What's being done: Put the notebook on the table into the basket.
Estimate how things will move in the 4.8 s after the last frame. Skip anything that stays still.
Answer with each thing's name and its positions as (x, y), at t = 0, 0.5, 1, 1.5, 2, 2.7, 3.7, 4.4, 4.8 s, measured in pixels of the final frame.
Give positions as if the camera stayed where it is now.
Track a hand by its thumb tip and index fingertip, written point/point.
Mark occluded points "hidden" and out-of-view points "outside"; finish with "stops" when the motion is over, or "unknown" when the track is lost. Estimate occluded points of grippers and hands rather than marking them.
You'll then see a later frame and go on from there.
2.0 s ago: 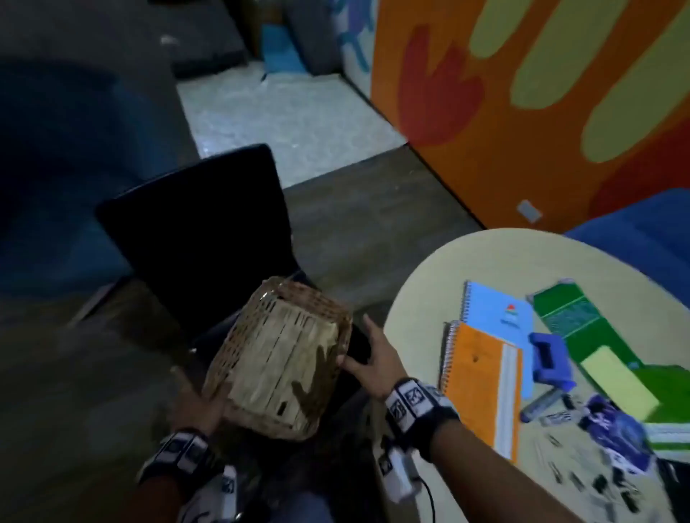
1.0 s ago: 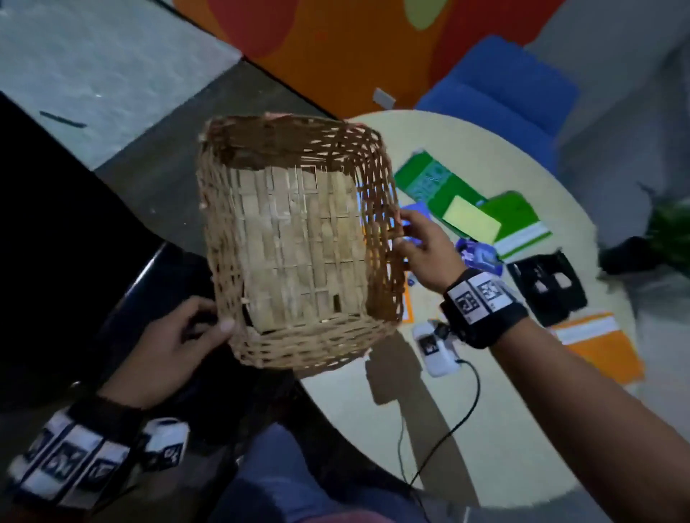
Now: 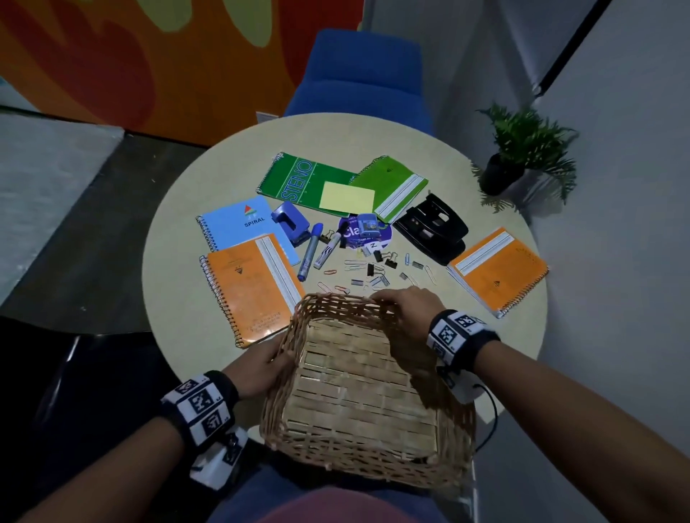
orange spiral notebook: (253, 287) (250, 287) (244, 272) (303, 243) (415, 387) (378, 405) (380, 395) stops
orange spiral notebook: (499, 271) (499, 271) (499, 271) (499, 271) (499, 271) (499, 271) (499, 271) (509, 268) (528, 251)
left hand: (297, 349)/(309, 334) (226, 281)/(218, 302) (216, 260)/(218, 258) (252, 217)/(261, 214) (396, 345)/(394, 344) (379, 386)/(381, 342) (457, 324)/(453, 313) (497, 283)/(482, 281) (559, 266)/(531, 266)
right hand: (386, 312)/(368, 299) (294, 233)/(294, 224) (274, 251)/(280, 246) (348, 237)/(343, 232) (456, 403)/(463, 398) (425, 421)/(427, 404) (524, 293)/(530, 297) (504, 304)/(514, 309) (509, 292)/(522, 275)

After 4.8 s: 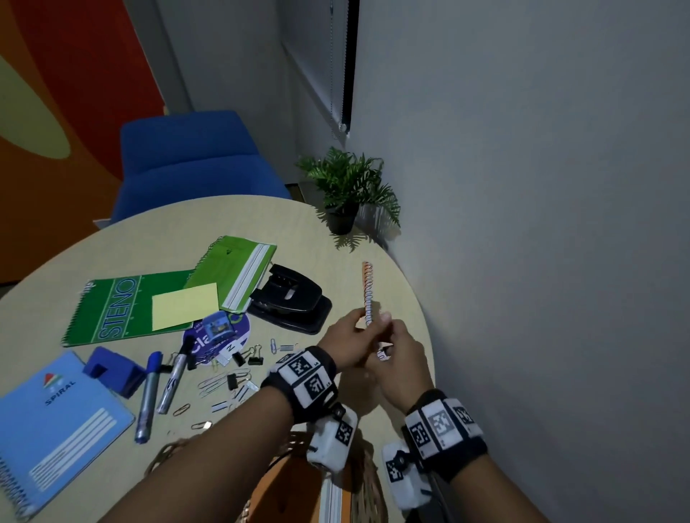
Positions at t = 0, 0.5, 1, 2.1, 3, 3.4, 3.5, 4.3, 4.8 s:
orange spiral notebook: (369, 302) (323, 368) (228, 478) outside outside stops
light blue spiral notebook: (56, 429) (56, 429) (56, 429) (56, 429) (69, 418) (54, 426) (30, 440) outside outside
left hand: (393, 315)/(379, 313) (313, 381)/(312, 350) (144, 499)/(166, 464) outside (3, 450)/(5, 475) outside outside outside/(235, 505) outside
right hand: (366, 356)/(373, 329) (307, 430)/(297, 379) (263, 510)/(298, 437) outside/(281, 491) (91, 439)/(95, 438) (81, 437)/(105, 434) (38, 449)/(83, 412) outside/(322, 494) outside

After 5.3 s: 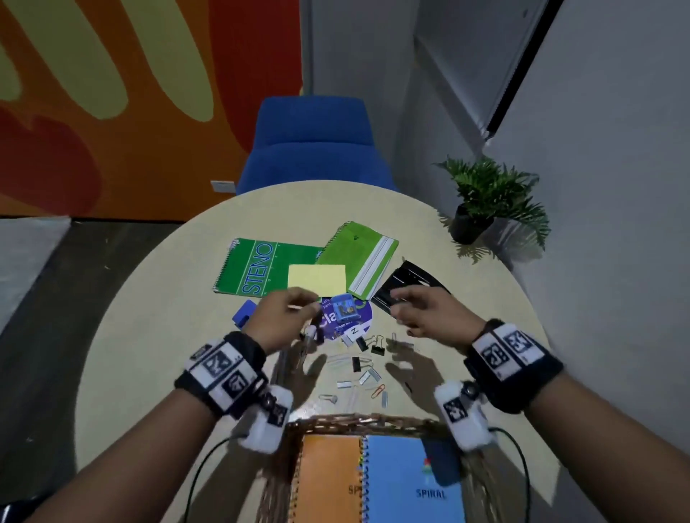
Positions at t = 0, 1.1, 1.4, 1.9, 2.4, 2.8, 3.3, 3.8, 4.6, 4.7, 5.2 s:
lime green spiral notebook: (358, 258) (387, 200) (412, 211) outside outside outside outside stops
dark green steno pad: (264, 269) (264, 269) (264, 269) (264, 269) (264, 269) (264, 269) (264, 269) (275, 269) (327, 257) (344, 354) outside
left hand: (320, 304)/(322, 299) (360, 202)/(364, 197) (369, 227)/(382, 212) outside/(389, 481) outside/(394, 514) outside (279, 263)/(273, 264) (248, 288)/(230, 288) (267, 220)/(247, 203) (298, 311)/(286, 278) (302, 478)/(286, 410)
right hand: (391, 312)/(388, 300) (379, 232)/(387, 226) (446, 244)/(449, 249) outside/(481, 498) outside outside (339, 282)/(348, 266) (306, 256)/(313, 238) (378, 289)/(367, 274) (385, 388)/(378, 388) outside

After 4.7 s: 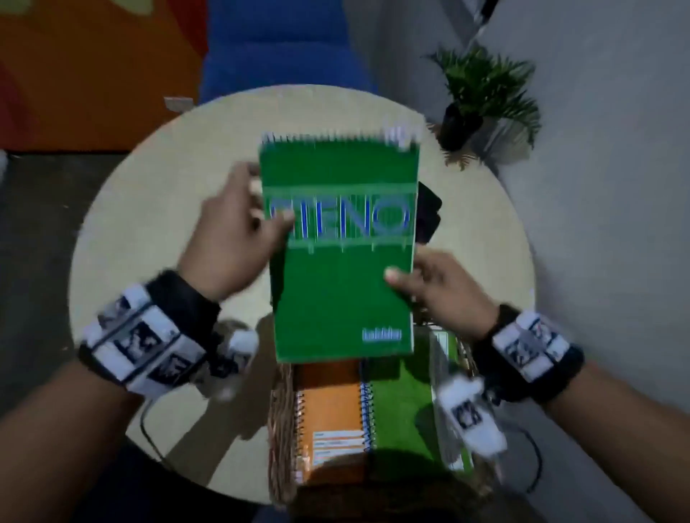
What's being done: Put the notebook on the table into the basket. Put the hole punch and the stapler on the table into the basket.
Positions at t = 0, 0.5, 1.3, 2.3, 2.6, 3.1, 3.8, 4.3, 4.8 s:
dark green steno pad: (341, 248) (345, 405) (346, 410) (341, 402) stops
large black hole punch: (427, 212) (427, 212) (427, 212) (394, 205) (424, 210) (432, 349) (416, 357) (425, 361) (415, 354)
small blue hole punch: (246, 239) (246, 239) (246, 239) (246, 239) (250, 239) (241, 233) (259, 261) (370, 392) (466, 417)
left hand: (291, 203)/(274, 169) (307, 366)/(286, 312) (336, 462)/(367, 383) (295, 257)/(287, 249) (271, 251)/(242, 218) (263, 252)/(240, 219) (285, 298)/(274, 236) (410, 477)/(400, 357) (496, 474)/(481, 365)
right hand: (383, 275)/(377, 276) (378, 409)/(391, 407) (380, 440)/(361, 360) (394, 203)/(393, 192) (427, 209)/(418, 189) (452, 377)/(436, 351) (431, 377)/(413, 361) (448, 389)/(435, 345) (479, 424)/(462, 415)

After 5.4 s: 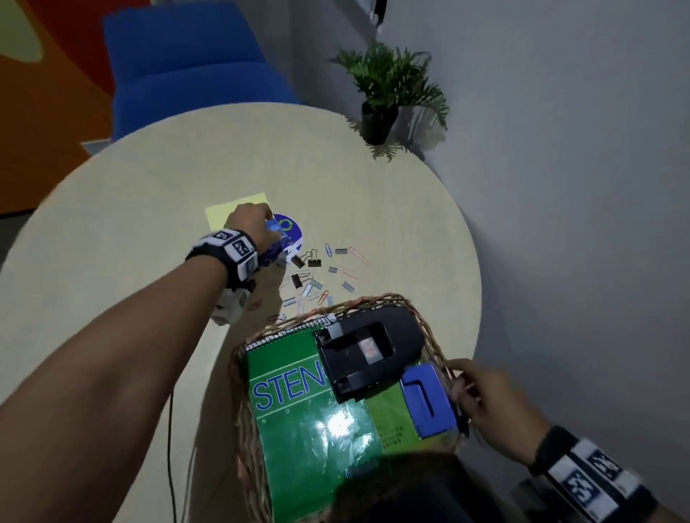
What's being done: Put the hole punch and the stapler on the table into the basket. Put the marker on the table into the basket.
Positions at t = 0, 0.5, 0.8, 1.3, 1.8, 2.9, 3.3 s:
small light blue stapler box: (274, 226) (278, 222) (402, 410) (400, 410) hidden (378, 414) hidden
blue-capped marker: (218, 289) (218, 289) (218, 289) (218, 289) (218, 289) (205, 285) (401, 388)
black-capped white marker: (241, 278) (241, 278) (241, 278) (241, 278) (241, 278) (249, 250) (433, 367)
left hand: (278, 234)/(266, 219) (289, 235)/(271, 207) (425, 444)/(406, 374) (400, 439)/(395, 414) (203, 288)/(191, 288) (216, 298)/(194, 269) (404, 417)/(405, 384)
right hand: (454, 385)/(436, 369) (476, 442)/(472, 416) (478, 428)/(476, 406) (457, 391)/(450, 373) (232, 281)/(245, 274) (239, 247)/(252, 254) (429, 370)/(441, 368)

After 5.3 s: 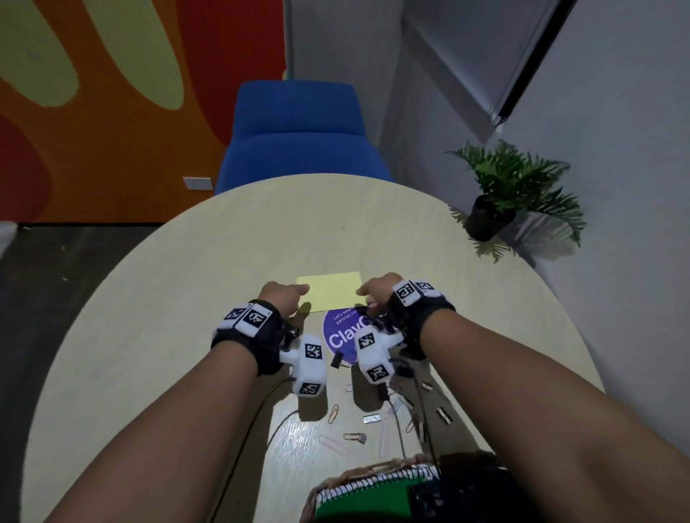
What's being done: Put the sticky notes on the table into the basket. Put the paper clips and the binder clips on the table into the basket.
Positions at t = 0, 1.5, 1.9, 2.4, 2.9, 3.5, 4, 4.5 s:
yellow sticky note pad: (331, 291) outside outside outside stops
black binder clip: (337, 359) (337, 359) (337, 359) (337, 359) (339, 353) (334, 355) outside outside
black binder clip: (408, 375) (408, 375) (408, 375) (408, 375) (407, 372) (398, 356) (424, 453) outside
left hand: (308, 290)/(299, 295) outside outside outside (345, 364)/(332, 349) (337, 364)/(332, 359) outside (348, 469)/(343, 449)
right hand: (355, 298)/(364, 291) outside outside/(421, 518) (443, 497)/(460, 470) (419, 371)/(408, 362) (410, 371)/(406, 365) (427, 471)/(428, 458) outside/(429, 521)

